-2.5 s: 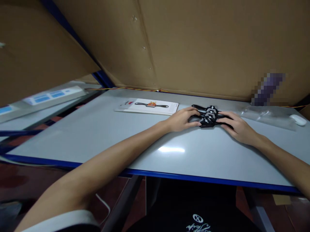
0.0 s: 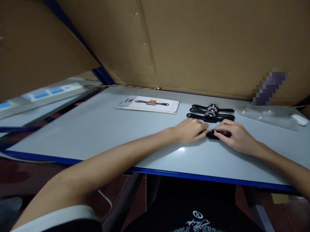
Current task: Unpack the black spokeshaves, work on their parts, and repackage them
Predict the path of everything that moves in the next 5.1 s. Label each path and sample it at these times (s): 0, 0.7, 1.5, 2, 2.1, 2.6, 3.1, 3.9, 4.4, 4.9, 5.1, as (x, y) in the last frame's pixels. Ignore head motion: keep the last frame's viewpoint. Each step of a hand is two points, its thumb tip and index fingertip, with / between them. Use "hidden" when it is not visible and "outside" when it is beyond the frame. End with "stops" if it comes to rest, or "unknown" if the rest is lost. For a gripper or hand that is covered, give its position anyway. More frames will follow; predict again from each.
right hand: (215, 133)/(215, 134) (214, 134)/(213, 134) (214, 133)/(210, 135) (217, 134)/(207, 130) (215, 135)/(208, 128) (217, 130)/(211, 126) (218, 133)/(208, 131) (216, 134)/(217, 136) (215, 136)/(210, 135) (219, 134)/(216, 136) (219, 134)/(216, 138)

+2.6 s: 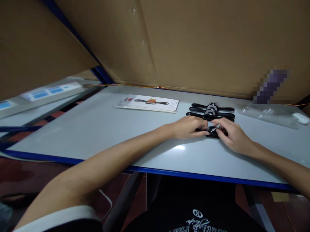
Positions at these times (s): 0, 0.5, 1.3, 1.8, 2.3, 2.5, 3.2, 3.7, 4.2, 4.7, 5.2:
right hand: (216, 129)/(210, 124) (218, 132)/(208, 130) (216, 133)/(217, 135) (215, 135)/(210, 134) (219, 133)/(216, 135) (219, 133)/(215, 136) (220, 131)/(214, 131) (218, 136)/(210, 136) (217, 133)/(217, 136) (216, 132)/(211, 130) (218, 126)/(214, 128)

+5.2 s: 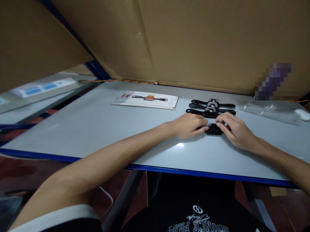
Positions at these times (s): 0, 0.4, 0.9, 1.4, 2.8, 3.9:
black blade cap plate: hidden (213, 129) (213, 129) (215, 127) (244, 119) (246, 121)
silver thumb screw: (216, 123) hidden hidden hidden (224, 122) hidden
left hand: (207, 128)/(199, 131) (207, 128)/(200, 131) (207, 129)/(200, 132) (207, 130)/(200, 131) (206, 129)/(210, 122) (206, 128)/(208, 123)
right hand: (218, 124)/(214, 125) (226, 119)/(224, 120) (218, 128)/(215, 124) (217, 127)/(217, 128) (245, 115)/(245, 117) (236, 115)/(235, 115)

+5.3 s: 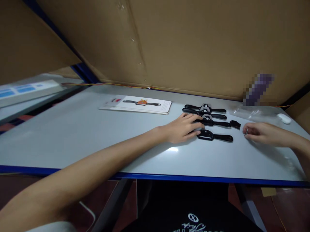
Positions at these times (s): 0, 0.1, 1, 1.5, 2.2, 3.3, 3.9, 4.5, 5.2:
black spokeshave: (207, 121) (207, 121) (206, 122) (204, 129) (203, 132) stops
silver thumb screw: (207, 118) (207, 118) (206, 119) (204, 126) hidden (204, 128) stops
left hand: (199, 131)/(204, 129) (199, 131)/(204, 129) (195, 132)/(192, 133) (197, 131)/(198, 127) (199, 130)/(203, 127) stops

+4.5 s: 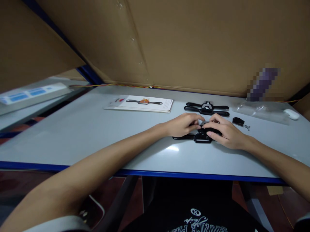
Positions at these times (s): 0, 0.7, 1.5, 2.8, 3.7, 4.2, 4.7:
silver thumb screw: (206, 125) (206, 125) (206, 125) hidden (207, 125) (206, 126) (219, 120)
right hand: (207, 132)/(203, 130) (210, 128)/(207, 130) (209, 132)/(207, 134) (209, 133)/(201, 129) (210, 124)/(209, 126) (209, 125)/(206, 128) (223, 119)/(224, 123)

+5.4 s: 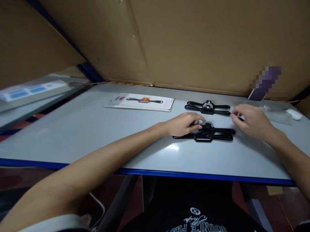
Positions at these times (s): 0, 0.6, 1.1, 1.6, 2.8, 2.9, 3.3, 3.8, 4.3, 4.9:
black spokeshave: (207, 110) (207, 110) (207, 110) (207, 110) (205, 120) (205, 120) (207, 121) stops
black blade cap plate: (207, 126) (207, 125) (240, 108) (238, 116) stops
silver thumb screw: (235, 124) (246, 127) (246, 127) (246, 127) (246, 127) (246, 127) (246, 127) (246, 127) (246, 127) hidden
left hand: (201, 126)/(204, 124) (201, 127)/(205, 124) (201, 118)/(202, 120) (197, 115)/(200, 113) (198, 120)/(198, 121) (198, 120)/(198, 121) (196, 120)/(201, 122) (194, 119)/(202, 121) stops
right hand: (232, 117)/(231, 119) (212, 124)/(206, 120) (240, 109)/(235, 105) (239, 116)/(234, 113) (217, 127)/(207, 122) (215, 127)/(206, 121) (213, 121)/(206, 118) (209, 119)/(203, 120) (210, 117)/(203, 121) (210, 115)/(203, 121)

